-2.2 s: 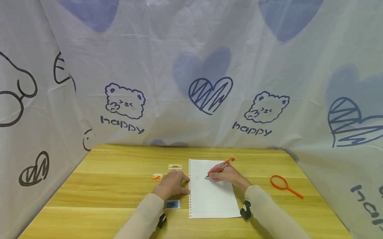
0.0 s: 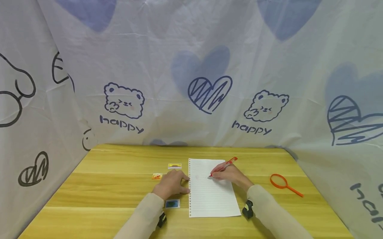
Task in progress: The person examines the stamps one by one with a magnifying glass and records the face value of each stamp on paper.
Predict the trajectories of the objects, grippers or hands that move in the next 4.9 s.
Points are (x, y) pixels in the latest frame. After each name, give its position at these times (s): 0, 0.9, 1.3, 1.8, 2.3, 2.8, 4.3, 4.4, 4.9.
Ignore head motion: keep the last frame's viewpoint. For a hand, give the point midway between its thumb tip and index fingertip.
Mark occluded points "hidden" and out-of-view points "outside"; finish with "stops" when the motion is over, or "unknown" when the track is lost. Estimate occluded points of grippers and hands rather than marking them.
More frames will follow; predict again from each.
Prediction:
red pen: (223, 167) (221, 167) (225, 167) (234, 163) (240, 162) (245, 170) (248, 183) stops
right hand: (210, 171) (208, 170) (211, 170) (221, 166) (227, 164) (233, 164) (240, 171) stops

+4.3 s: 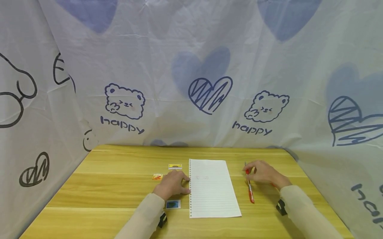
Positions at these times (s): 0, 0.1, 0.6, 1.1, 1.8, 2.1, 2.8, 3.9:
left hand: (189, 182) (189, 182) (189, 182) (189, 183) (189, 183) (189, 183) (189, 183) (169, 185)
right hand: (240, 172) (240, 172) (240, 174) (240, 175) (242, 175) (242, 174) (242, 175) (256, 173)

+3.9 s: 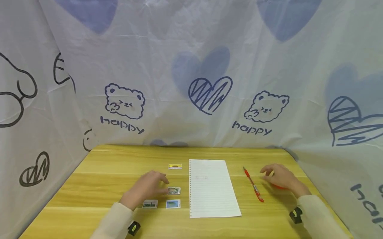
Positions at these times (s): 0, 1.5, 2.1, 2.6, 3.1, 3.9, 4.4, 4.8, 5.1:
orange-red magnifying glass: (285, 187) (286, 186) (286, 186) (285, 181) (278, 176) (258, 173) (242, 174) (233, 175) (228, 176)
left hand: (168, 185) (149, 199) stops
right hand: (256, 173) (284, 184) (284, 185) (281, 180) (275, 176) (256, 172) (242, 173) (233, 173) (228, 174)

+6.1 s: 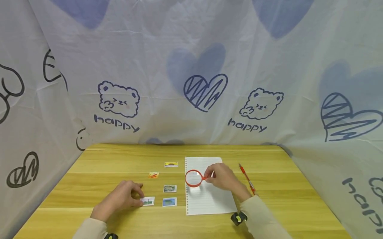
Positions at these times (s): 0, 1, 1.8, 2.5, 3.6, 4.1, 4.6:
orange-red magnifying glass: (202, 178) (179, 187) (168, 193) (162, 197) (161, 198) (165, 195) (189, 180)
right hand: (204, 176) (182, 184) (171, 189) (166, 194) (165, 194) (169, 192) (192, 179)

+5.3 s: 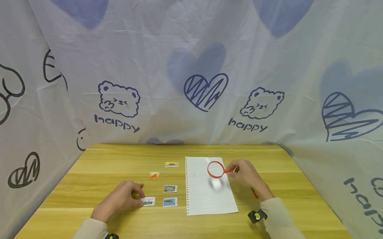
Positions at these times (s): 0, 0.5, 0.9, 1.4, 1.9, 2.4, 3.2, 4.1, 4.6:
orange-red magnifying glass: (224, 171) (242, 170) (256, 171) (270, 173) (275, 175) (277, 178) (277, 179) (283, 182) (283, 182)
right hand: (225, 170) (242, 169) (255, 171) (268, 172) (272, 175) (274, 177) (274, 179) (276, 174) (260, 167)

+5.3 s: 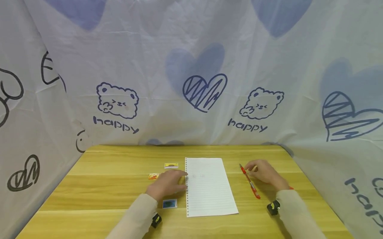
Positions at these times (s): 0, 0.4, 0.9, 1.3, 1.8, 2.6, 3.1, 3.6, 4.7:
red pen: (250, 181) (250, 181) (249, 183) (244, 182) (246, 170) (237, 161) (230, 159) (225, 160) (225, 163)
right hand: (242, 169) (242, 173) (243, 174) (240, 174) (238, 168) (227, 165) (221, 164) (215, 165) (212, 168)

